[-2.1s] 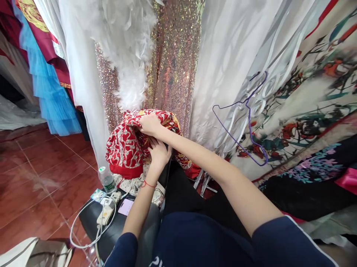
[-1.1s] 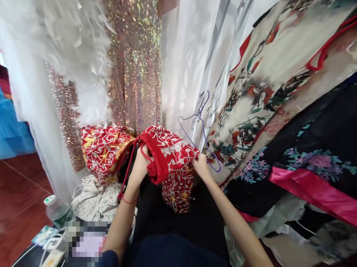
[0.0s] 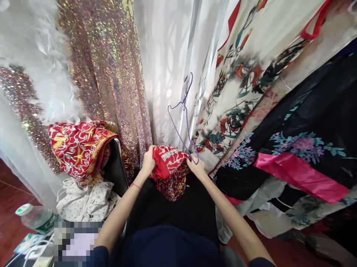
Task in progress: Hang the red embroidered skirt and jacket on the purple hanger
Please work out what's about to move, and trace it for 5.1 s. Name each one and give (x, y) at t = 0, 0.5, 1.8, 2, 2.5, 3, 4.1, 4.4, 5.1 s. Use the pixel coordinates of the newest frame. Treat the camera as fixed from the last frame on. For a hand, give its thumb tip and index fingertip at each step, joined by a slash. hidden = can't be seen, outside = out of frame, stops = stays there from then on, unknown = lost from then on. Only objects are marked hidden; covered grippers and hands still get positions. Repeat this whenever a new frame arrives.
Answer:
red embroidered skirt: (171, 171) (172, 179) (173, 167) (167, 164) (175, 164) (186, 156) (184, 150) (180, 150) (181, 150)
purple wire hanger: (184, 122) (184, 122) (184, 122) (184, 122) (184, 122) (184, 122) (178, 120) (179, 113) (184, 113)
left hand: (155, 153)/(158, 147) (177, 148)/(174, 136) (164, 138)/(168, 130) (165, 135)/(170, 129) (173, 123)/(177, 128) (170, 128)/(175, 126) (169, 139)/(176, 138) (167, 135)/(170, 134) (144, 124)/(143, 131)

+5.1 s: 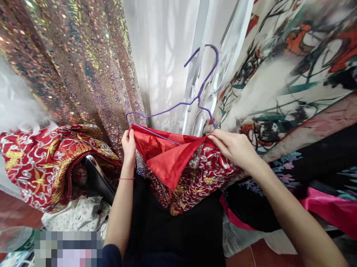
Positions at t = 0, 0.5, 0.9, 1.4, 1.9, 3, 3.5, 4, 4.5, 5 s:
red embroidered skirt: (181, 169) (173, 163) (169, 165) (170, 164) (169, 160) (175, 166) (180, 163) (176, 166) (179, 168) (174, 158)
left hand: (133, 129)/(132, 137) (109, 114)/(113, 119) (120, 115)/(116, 126) (118, 103)/(116, 114) (121, 97)/(119, 108) (127, 113)/(128, 123) (132, 117)/(131, 127) (130, 120)/(129, 130) (141, 144)/(131, 141) (120, 112)/(122, 115)
right hand: (209, 138)/(213, 143) (214, 146)/(215, 152) (214, 145)/(218, 153) (210, 151)/(214, 157) (212, 153)/(216, 159) (256, 131)/(264, 148) (257, 111)/(259, 128) (209, 126)/(221, 125) (211, 126)/(223, 134) (210, 128)/(224, 135)

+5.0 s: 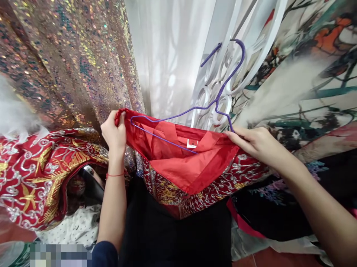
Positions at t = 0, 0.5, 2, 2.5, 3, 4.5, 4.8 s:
red embroidered skirt: (184, 167) (196, 169) (187, 171) (181, 168) (184, 168) (189, 174) (188, 176)
purple wire hanger: (204, 122) (213, 125) (214, 115) stops
left hand: (122, 114)/(124, 117) (157, 126)/(155, 134) (164, 132)/(161, 132) (165, 131)/(170, 129) (166, 128)/(172, 127) (173, 127)/(169, 130) (173, 130)/(164, 138)
right hand: (227, 134)/(242, 143) (239, 134)/(244, 141) (174, 128)/(173, 132) (169, 128)/(173, 131) (172, 125)/(171, 126) (181, 81)/(179, 91) (166, 97)/(170, 97)

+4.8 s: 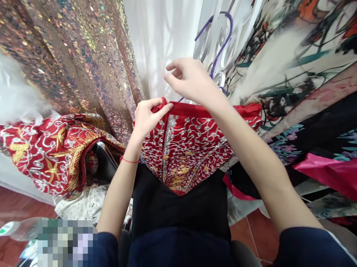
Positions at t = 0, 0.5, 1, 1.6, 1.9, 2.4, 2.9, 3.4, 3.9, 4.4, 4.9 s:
red embroidered skirt: (187, 145) (197, 148) (198, 148) (199, 145) (201, 147) (205, 149) (205, 149) (205, 151) (206, 151) (205, 151) (203, 150)
left hand: (172, 104)/(164, 114) (171, 110)/(167, 113) (170, 111)/(164, 117) (171, 111)/(166, 115) (172, 111)/(167, 115) (172, 112)/(168, 117) stops
right hand: (163, 73)/(167, 74) (162, 157)/(163, 160) (167, 151)/(166, 151) (166, 153)/(166, 155) (168, 154)/(168, 155) (170, 158)/(169, 160) (171, 160)/(170, 161) (171, 161)/(171, 163) (173, 162)/(172, 160) (171, 153)/(169, 155) (167, 147)/(168, 150)

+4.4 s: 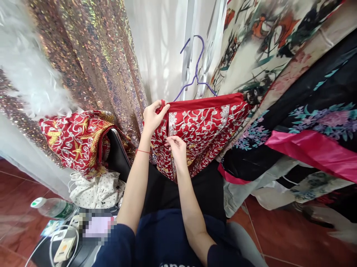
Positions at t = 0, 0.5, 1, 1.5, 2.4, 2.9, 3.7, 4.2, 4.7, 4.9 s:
left hand: (168, 105)/(163, 111) (168, 105)/(162, 111) (168, 105)/(162, 111) (168, 105)/(161, 112) (168, 104)/(162, 110) (168, 104)/(163, 110) (166, 111)/(162, 110) (163, 129)/(165, 127) (166, 133)/(166, 131) (166, 134)/(166, 137)
right hand: (168, 137)/(167, 140) (166, 134)/(166, 137) (165, 130)/(166, 133) (164, 128)/(165, 132) (165, 125)/(167, 129) (165, 120)/(167, 123) (164, 121)/(165, 126) (161, 122)/(165, 129) (161, 109)/(162, 117) (163, 111)/(159, 104)

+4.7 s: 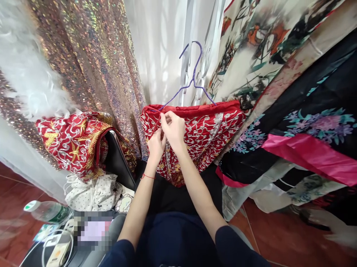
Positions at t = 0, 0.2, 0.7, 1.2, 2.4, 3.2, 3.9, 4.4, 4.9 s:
left hand: (164, 135)/(165, 133) (165, 136)/(165, 139) (147, 101)/(141, 99) (148, 107)/(149, 107) (148, 103)/(150, 109) unknown
right hand: (160, 112)/(161, 119) (162, 114)/(158, 107) (207, 91)/(206, 90) (227, 113)/(227, 116) (224, 98)/(224, 101) (171, 137)/(167, 136) (169, 143)/(167, 147) (165, 153)/(164, 156) (166, 146)/(164, 148)

